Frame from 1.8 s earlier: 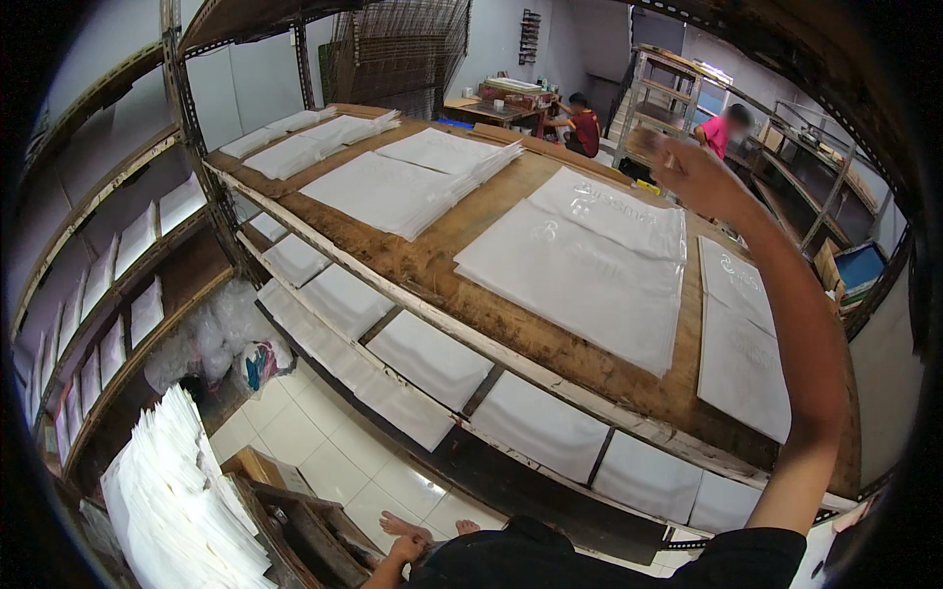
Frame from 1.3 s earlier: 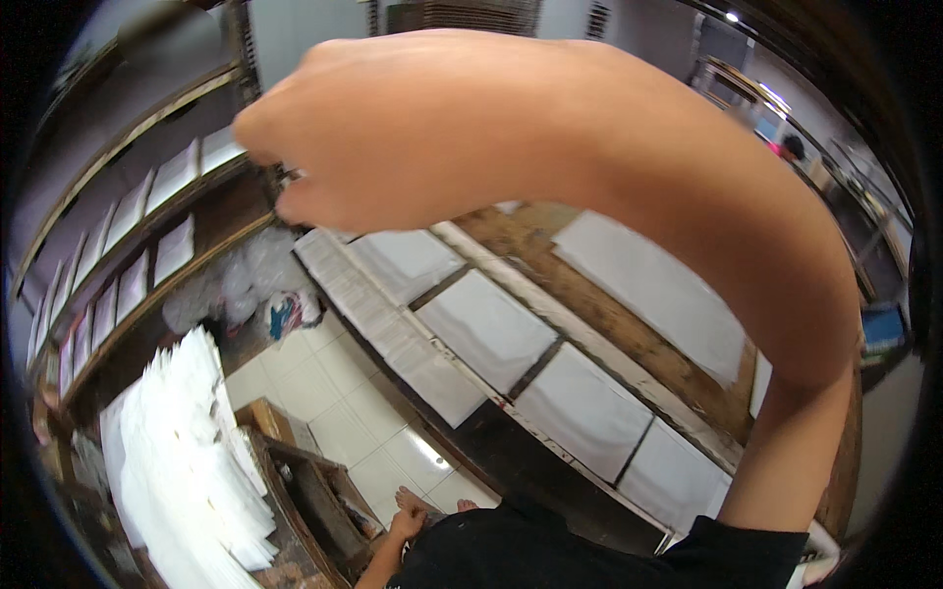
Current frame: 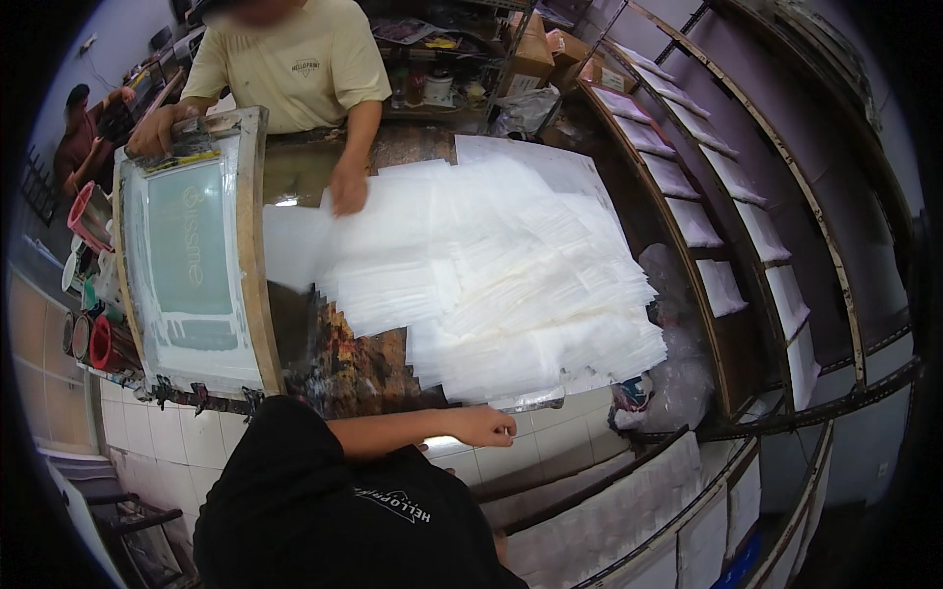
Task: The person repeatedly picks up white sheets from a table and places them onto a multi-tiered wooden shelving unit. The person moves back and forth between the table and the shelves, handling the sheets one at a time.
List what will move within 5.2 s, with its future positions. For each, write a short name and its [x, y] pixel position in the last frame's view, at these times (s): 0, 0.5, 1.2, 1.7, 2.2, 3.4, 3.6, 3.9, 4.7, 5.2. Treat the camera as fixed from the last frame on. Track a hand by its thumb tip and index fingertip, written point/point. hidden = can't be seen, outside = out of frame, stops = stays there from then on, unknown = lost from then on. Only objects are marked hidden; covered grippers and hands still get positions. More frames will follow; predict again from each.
white printed plastic sheet: [298, 243] [298, 243] [506, 184] [614, 386] [582, 587] hidden hidden hidden hidden hidden
left hand: [511, 445]/[510, 437] [533, 262]/[532, 252] [509, 201]/[506, 197] [593, 435]/[600, 439] outside [399, 469]/[402, 460] [398, 472]/[402, 463] [396, 470]/[401, 461] [427, 484]/[430, 476] [487, 485]/[492, 478]
right hand: [499, 521]/[498, 522] [489, 509]/[489, 508] [473, 522]/[469, 525] [599, 488]/[615, 476] outside/[638, 587] unknown

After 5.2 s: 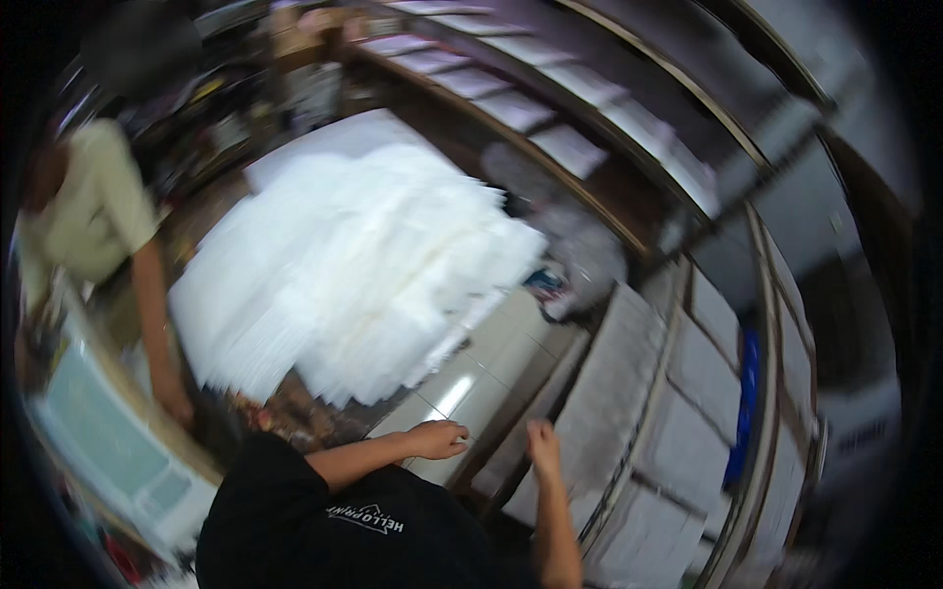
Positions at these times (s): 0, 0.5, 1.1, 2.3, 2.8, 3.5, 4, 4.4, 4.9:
white printed plastic sheet: hidden [163, 365] [163, 365] [525, 448] hidden hidden hidden hidden hidden
left hand: [462, 447]/[462, 438] [433, 377]/[433, 369] [324, 229]/[319, 223] [561, 425]/[565, 410] [522, 522]/[517, 517] [389, 510]/[380, 505] [390, 508]/[385, 502] [394, 501]/[387, 496] [451, 508]/[447, 499]
right hand: [529, 424]/[526, 432] [493, 477]/[495, 484] [490, 473]/[490, 477] [571, 409]/[559, 424] unknown

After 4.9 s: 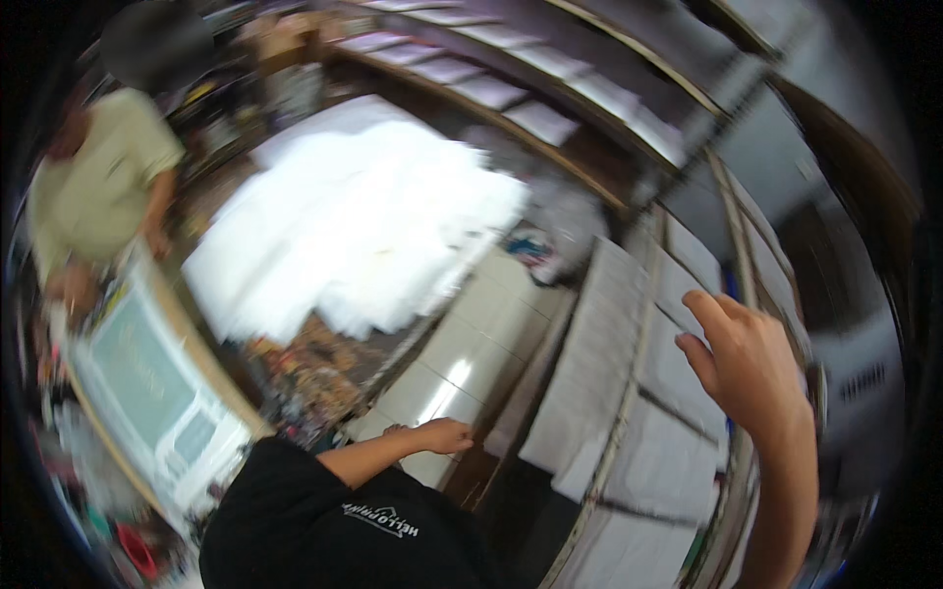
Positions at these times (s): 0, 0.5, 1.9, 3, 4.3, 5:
white printed plastic sheet: hidden hidden [284, 210] [606, 331] outside outside
left hand: [467, 444]/[462, 439] [435, 361]/[430, 362] [328, 174]/[322, 175] [562, 406]/[567, 397] [429, 453]/[423, 450] [417, 454]/[408, 451]
right hand: [690, 341]/[697, 304] [503, 387]/[504, 397] [508, 472]/[507, 476] [597, 365]/[593, 365] unknown

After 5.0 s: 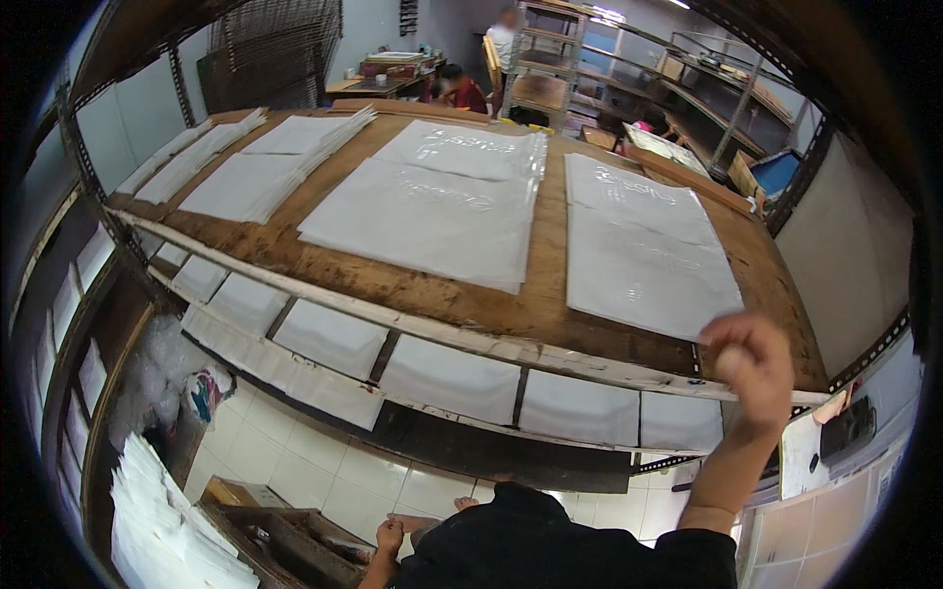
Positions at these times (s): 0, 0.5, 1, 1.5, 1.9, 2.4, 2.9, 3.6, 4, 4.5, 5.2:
white printed plastic sheet: hidden hidden hidden outside outside outside [113, 524] [303, 441] [433, 393] [671, 291] [680, 282]
left hand: [397, 520]/[397, 526] [359, 512]/[360, 513] [253, 527]/[257, 524] [186, 574]/[186, 574] outside outside [124, 526]/[124, 525] [325, 482]/[321, 479] [427, 486]/[426, 488] [526, 561]/[524, 567] [537, 560]/[535, 565]
right hand: [711, 359]/[701, 337] [361, 462]/[365, 464] [371, 461]/[376, 458] [338, 459]/[338, 453] [310, 427]/[315, 426] [347, 431]/[356, 430] [275, 457]/[280, 457] [311, 463]/[308, 462] [495, 368]/[496, 372] [704, 297]/[705, 297] [708, 295]/[710, 292]

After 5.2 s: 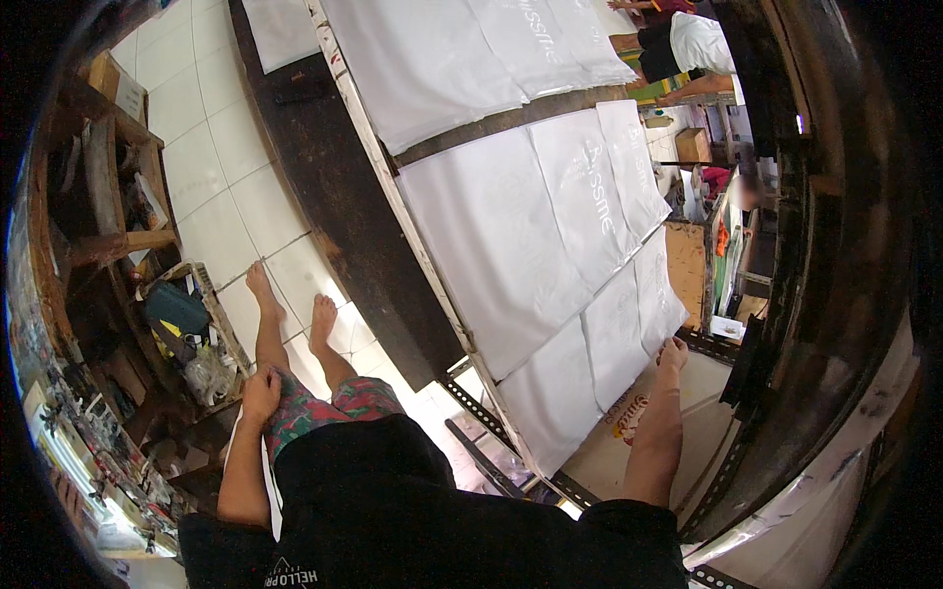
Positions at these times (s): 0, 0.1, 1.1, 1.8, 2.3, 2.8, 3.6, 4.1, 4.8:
white printed plastic sheet: hidden hidden hidden hidden hidden hidden hidden [183, 28] [620, 345]
left hand: [275, 373]/[270, 375] [276, 373]/[271, 375] [212, 271]/[213, 269] unknown
right hand: [668, 336]/[671, 337] [667, 336]/[669, 336] [617, 142]/[612, 132] [107, 150]/[113, 150] [104, 102]/[109, 103] [155, 42]/[160, 44] unknown

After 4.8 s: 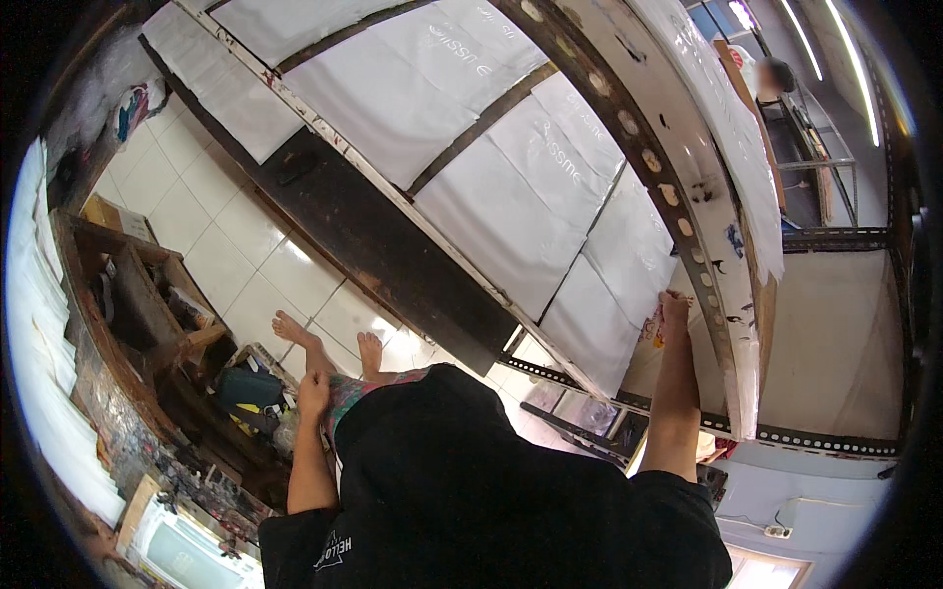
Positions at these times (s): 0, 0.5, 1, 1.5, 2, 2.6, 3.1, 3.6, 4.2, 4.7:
left hand: [322, 371]/[318, 376] [310, 378]/[308, 380] [321, 385]/[320, 388] [286, 334]/[284, 333] [151, 257]/[152, 252] [76, 269]/[80, 268] unknown
right hand: [661, 290]/[663, 288] [656, 300]/[659, 298] [663, 292]/[668, 288] [466, 155]/[461, 138] [249, 275]/[252, 274] [252, 207]/[254, 209] [189, 172]/[194, 173] [247, 161]/[254, 163] [214, 185]/[224, 185] [197, 233]/[207, 231]

